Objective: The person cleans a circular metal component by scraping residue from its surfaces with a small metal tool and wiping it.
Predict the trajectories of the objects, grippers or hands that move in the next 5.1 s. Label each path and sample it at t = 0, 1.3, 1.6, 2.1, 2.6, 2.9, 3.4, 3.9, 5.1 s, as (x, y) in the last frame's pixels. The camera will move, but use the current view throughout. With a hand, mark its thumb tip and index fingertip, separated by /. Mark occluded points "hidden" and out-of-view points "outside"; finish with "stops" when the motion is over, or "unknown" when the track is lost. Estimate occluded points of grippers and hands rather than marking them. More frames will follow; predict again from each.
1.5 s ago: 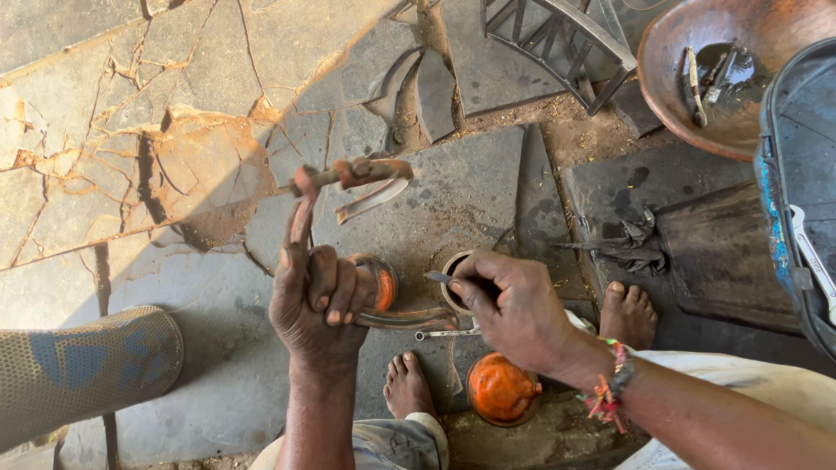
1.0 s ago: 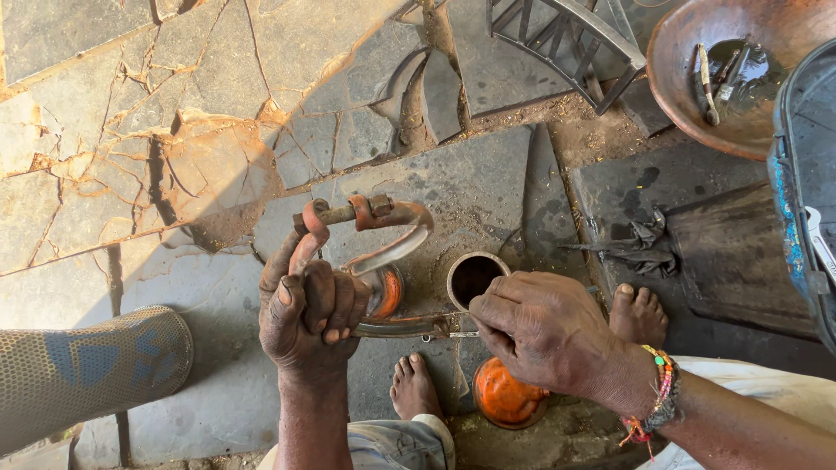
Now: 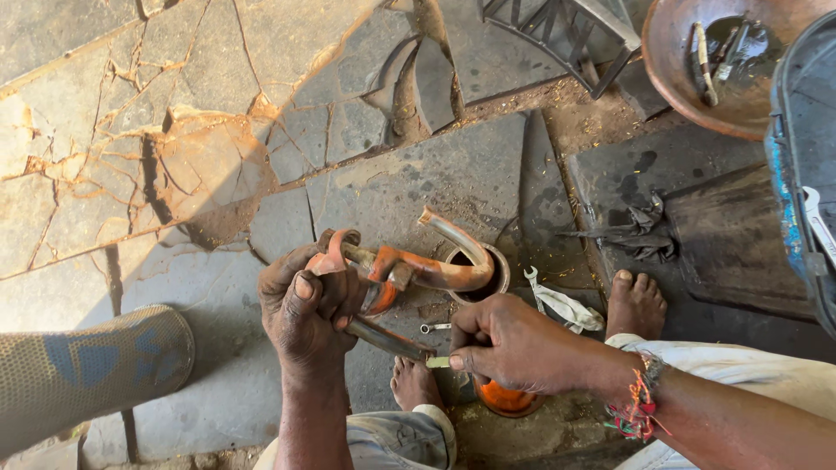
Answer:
orange hinged metal ring clamp with bolt: (385, 277) (424, 249) (416, 265) (435, 274) (459, 290) (453, 289) (451, 297) (453, 292) (446, 279)
small flat metal scraper blade: (440, 362) hidden (435, 294) (478, 237) (478, 223) (475, 241) (479, 242) (475, 244) (474, 235)
left hand: (298, 288)/(331, 255) (383, 252)/(413, 226) (394, 249)/(435, 239) (419, 247)/(445, 251) (444, 261)/(457, 239) (429, 251)/(453, 251) (436, 258)/(459, 263) (440, 259)/(461, 262) (427, 249)/(441, 269)
right hand: (458, 365)/(467, 366) (463, 321)/(469, 314) (459, 304)/(445, 296) (490, 249)/(485, 252) (485, 235)/(480, 241) (487, 259)/(491, 252) (485, 259)/(493, 254) (476, 262)/(488, 271) (487, 247)/(490, 242)

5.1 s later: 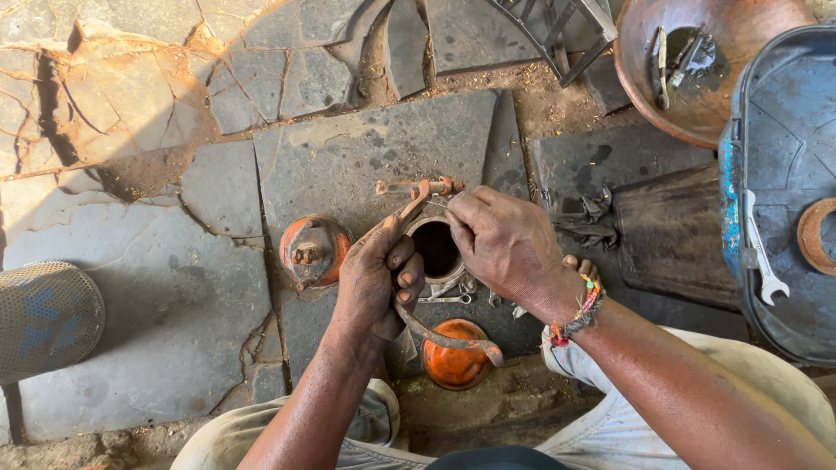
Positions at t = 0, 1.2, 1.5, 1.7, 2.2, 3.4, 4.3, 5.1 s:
small flat metal scraper blade: (439, 205) (426, 251) (413, 279) (413, 276) (413, 268) hidden hidden (406, 297)
left hand: (387, 216)/(401, 238) (413, 223)/(436, 216) (409, 217)/(431, 210) (413, 215)/(438, 208) (408, 216)/(429, 207) (412, 220)/(433, 203) (395, 214)/(416, 200) (396, 210)/(417, 189)
right hand: (450, 218)/(455, 213) (435, 256)/(439, 255) (437, 278)/(437, 278) (445, 250)/(450, 256) (428, 269)/(438, 269) (424, 263)/(417, 257) (429, 261)/(440, 265) (422, 309)/(443, 309)

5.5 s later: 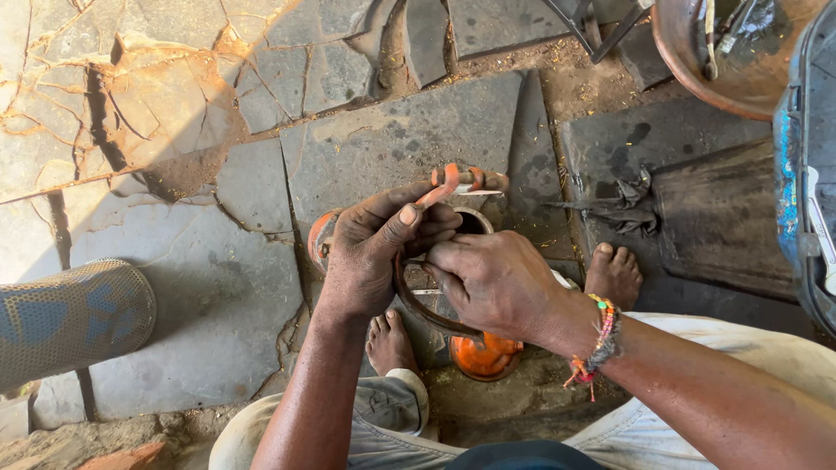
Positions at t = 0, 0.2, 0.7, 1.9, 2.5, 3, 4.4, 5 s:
orange hinged metal ring clamp with bolt: (411, 248) (410, 248) (410, 242) (432, 263) (383, 230) (404, 241) (436, 230) (432, 229)
small flat metal scraper blade: (417, 261) (418, 293) (411, 302) hidden hidden hidden (474, 255) (462, 210)
left hand: (415, 209)/(434, 186) (413, 213)/(434, 190) (425, 217)/(423, 191) (438, 243)/(451, 220) (382, 192)/(389, 171) (392, 194)/(423, 198) (455, 228)/(446, 226) (443, 249)/(427, 220)
right hand: (438, 277)/(445, 273) (435, 310)/(445, 310) (420, 312)/(436, 314) (455, 329)/(452, 331) (481, 227)/(501, 216) (479, 204)/(486, 185) (478, 274)/(471, 248) (509, 228)/(476, 205)

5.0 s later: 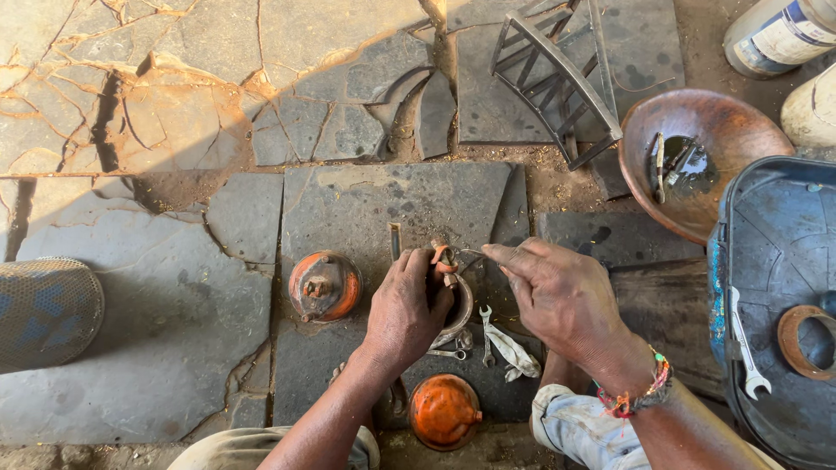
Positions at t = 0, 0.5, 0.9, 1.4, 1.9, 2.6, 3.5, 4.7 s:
orange hinged metal ring clamp with bolt: (438, 268) (437, 272) (439, 276) (442, 302) (447, 288) (452, 305) (450, 284) (442, 340)
small flat metal scraper blade: (473, 253) (470, 270) (470, 273) (463, 276) (479, 274) (473, 289) (477, 266) (475, 338)
left hand: (444, 288)/(434, 259) (444, 293)/(437, 267) (447, 295)/(438, 266) (459, 322)/(459, 302) (457, 317)/(464, 290) (466, 335)/(472, 312) (473, 292)/(458, 282) (481, 385)/(450, 355)
right hand: (510, 275)/(486, 251) (494, 285)/(488, 268) (480, 281)/(478, 275) (495, 287)/(476, 278) (503, 286)/(495, 278) (495, 290)/(480, 283) (490, 279)/(494, 277) (467, 368)/(446, 337)

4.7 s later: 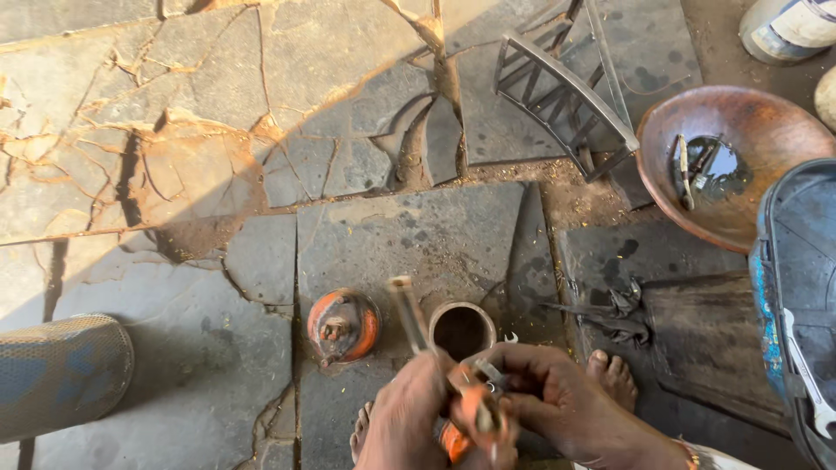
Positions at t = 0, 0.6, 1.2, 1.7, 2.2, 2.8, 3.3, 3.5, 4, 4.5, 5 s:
orange hinged metal ring clamp with bolt: (457, 379) (454, 326) (460, 337) (468, 373) (463, 390) (466, 386) (476, 372) (481, 382) (504, 363) (468, 307) (461, 275)
small flat metal scraper blade: (491, 373) (510, 327) (515, 325) (522, 320) (517, 324) (512, 298) (527, 291) (521, 301) (508, 328) (556, 260) (492, 288)
left hand: (500, 426)/(467, 396) (432, 328)/(437, 305) (449, 344)/(449, 303) (437, 342)/(447, 315) (425, 360)/(444, 318) (414, 319)/(438, 298) (423, 323)/(448, 298) (426, 321)/(458, 307) (483, 345)/(476, 363) (434, 303)/(466, 325) (435, 300)/(463, 315)
right hand: (485, 406)/(461, 374) (486, 346)/(478, 336) (496, 344)/(478, 317) (505, 338)/(490, 342) (495, 342)/(483, 343) (500, 319)/(486, 333) (511, 313)/(500, 330) (513, 311)/(503, 335) (494, 355)/(516, 372) (568, 282)/(556, 246) (511, 301)/(502, 289)

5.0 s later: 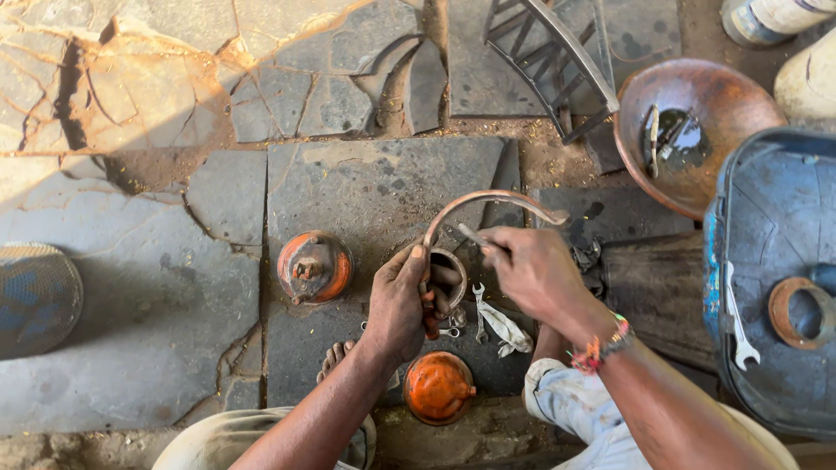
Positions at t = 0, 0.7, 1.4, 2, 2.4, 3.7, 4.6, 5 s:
orange hinged metal ring clamp with bolt: (444, 222) (445, 218) (449, 221) (445, 218) (446, 221) (431, 212) (434, 232) (434, 238)
small flat metal scraper blade: (473, 236) (474, 218) hidden hidden (453, 232) (442, 245) (460, 229) (459, 231)
left hand: (417, 245)/(444, 262) (418, 245)/(445, 245) (421, 243)/(444, 256) (414, 239)/(433, 259) (418, 243)/(435, 262) (403, 232)/(423, 245) (414, 236)/(438, 241) (416, 238)/(437, 253)
right hand: (492, 250)/(483, 238) (479, 228)/(481, 225) (461, 261)/(460, 272) (455, 255)/(457, 261) (457, 256)/(463, 267) (456, 258)/(451, 241) (468, 233)/(472, 228) (464, 236)/(470, 234)

